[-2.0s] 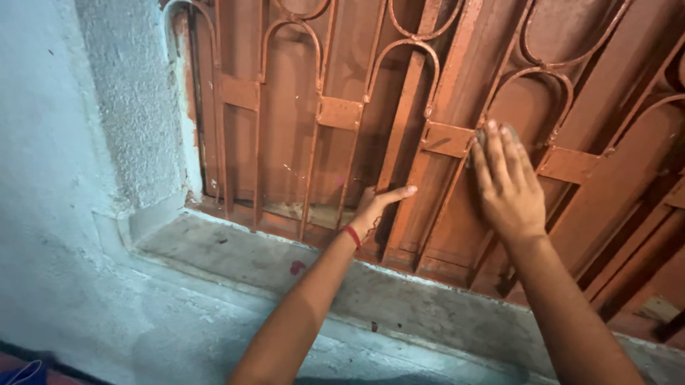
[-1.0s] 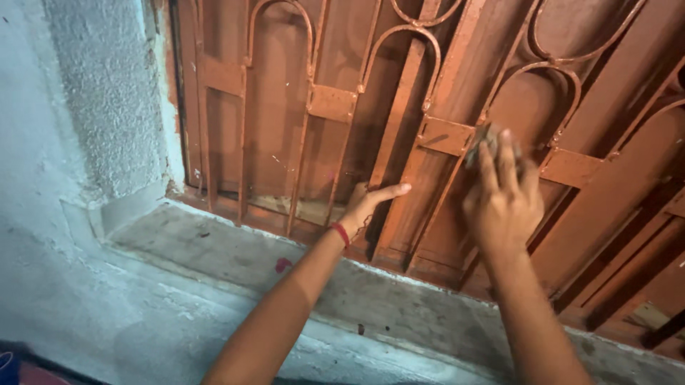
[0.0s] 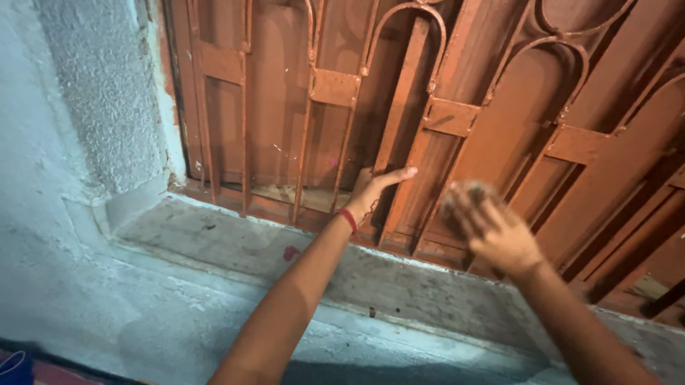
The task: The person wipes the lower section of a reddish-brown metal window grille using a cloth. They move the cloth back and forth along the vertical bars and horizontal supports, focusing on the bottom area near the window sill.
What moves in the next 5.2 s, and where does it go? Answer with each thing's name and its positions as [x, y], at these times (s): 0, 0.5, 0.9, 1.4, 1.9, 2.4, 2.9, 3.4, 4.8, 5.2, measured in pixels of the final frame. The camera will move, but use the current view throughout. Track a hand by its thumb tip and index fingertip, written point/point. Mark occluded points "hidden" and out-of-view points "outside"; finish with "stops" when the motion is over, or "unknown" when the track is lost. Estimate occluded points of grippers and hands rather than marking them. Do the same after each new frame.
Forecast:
crumpled grey-brown cloth: [467, 203] [505, 126] [455, 232] [523, 88] [450, 224] [486, 153] [523, 105] [457, 226] [479, 184] [549, 67]
left hand: [412, 171]/[412, 171] [411, 174]/[412, 173] [414, 174]/[409, 187] [407, 173]/[406, 176] stops
right hand: [478, 220]/[450, 197] [504, 145]/[499, 125] [463, 255]/[448, 229] [519, 117]/[506, 93] [471, 247]/[448, 219] [497, 180]/[481, 146] [516, 129]/[522, 101] [451, 240]/[457, 222] [469, 209]/[460, 196] [526, 93]/[520, 84]

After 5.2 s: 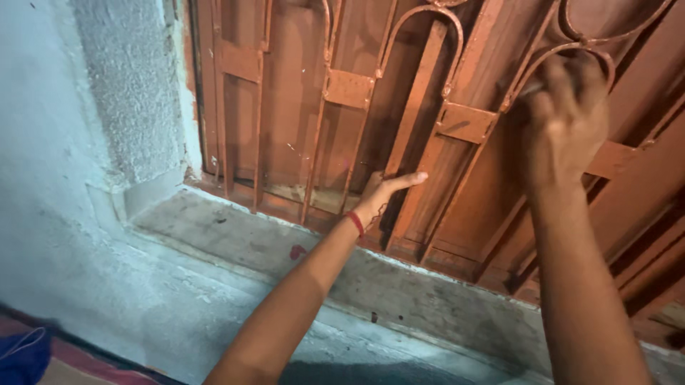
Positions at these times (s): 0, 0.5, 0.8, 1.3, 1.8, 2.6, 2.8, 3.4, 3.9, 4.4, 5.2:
crumpled grey-brown cloth: [562, 77] [473, 205] [481, 195] [528, 106] [522, 233] [502, 273] [536, 231] [507, 270] [555, 207] [523, 248] [535, 237]
left hand: [420, 177]/[418, 180] [415, 176]/[419, 180] [418, 177]/[419, 176] [421, 177]/[421, 173] [418, 179]/[416, 172] [421, 175]/[420, 174] [421, 175]/[420, 171] [412, 182]/[409, 185] [419, 186]/[415, 182] [424, 181]/[419, 170] [443, 187]/[393, 114]
right hand: [538, 103]/[532, 94] [472, 227]/[457, 198] [493, 215]/[474, 188] [526, 142]/[539, 109] [518, 241]/[549, 242] [513, 276]/[512, 251] [544, 242]/[542, 212] [518, 274]/[514, 252] [567, 214]/[562, 188] [528, 246]/[527, 222] [533, 238]/[539, 216]

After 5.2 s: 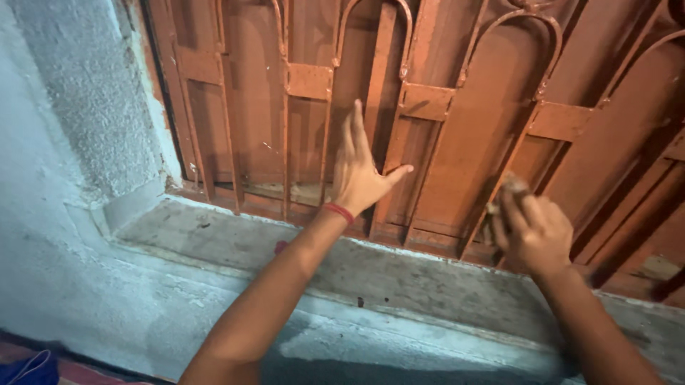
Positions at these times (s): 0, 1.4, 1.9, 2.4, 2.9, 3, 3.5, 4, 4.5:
crumpled grey-brown cloth: [501, 209] [517, 178] [517, 186] [482, 237] [518, 177] [515, 177] [490, 232] [510, 183] [508, 192]
left hand: [409, 169]/[350, 102] [426, 219]/[443, 188] [397, 158]/[408, 116] [383, 161]/[412, 122] [401, 165]/[416, 126] [401, 165]/[417, 127] [400, 166]/[420, 125] [398, 164]/[420, 125] [445, 191]/[457, 168]
right hand: [500, 210]/[503, 188] [516, 175]/[523, 158] [530, 185]/[529, 160] [484, 234]/[484, 217] [535, 164]/[529, 146] [531, 167]/[526, 146] [493, 223]/[491, 207] [516, 169]/[525, 157] [517, 189]/[529, 169]

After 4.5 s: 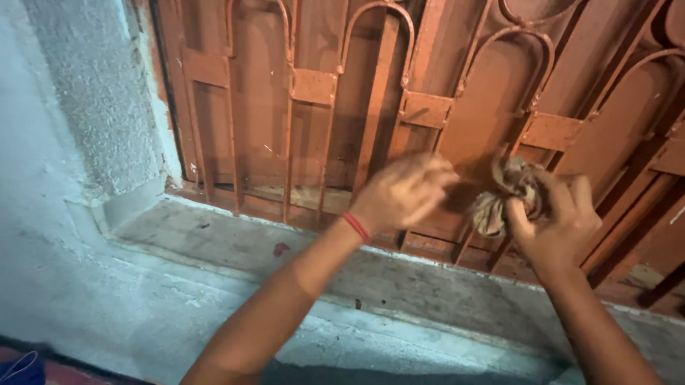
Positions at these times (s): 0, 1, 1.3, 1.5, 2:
crumpled grey-brown cloth: [507, 198] [509, 105] [518, 61] [498, 103] [524, 49]
left hand: [447, 196]/[459, 173] [479, 148]/[500, 117] [498, 95]/[509, 65] [480, 146]/[517, 117] [487, 97]/[538, 51]
right hand: [516, 195]/[529, 176] [551, 158]/[571, 165] [538, 170]/[556, 154] [543, 171]/[552, 151] [559, 156]/[557, 159]

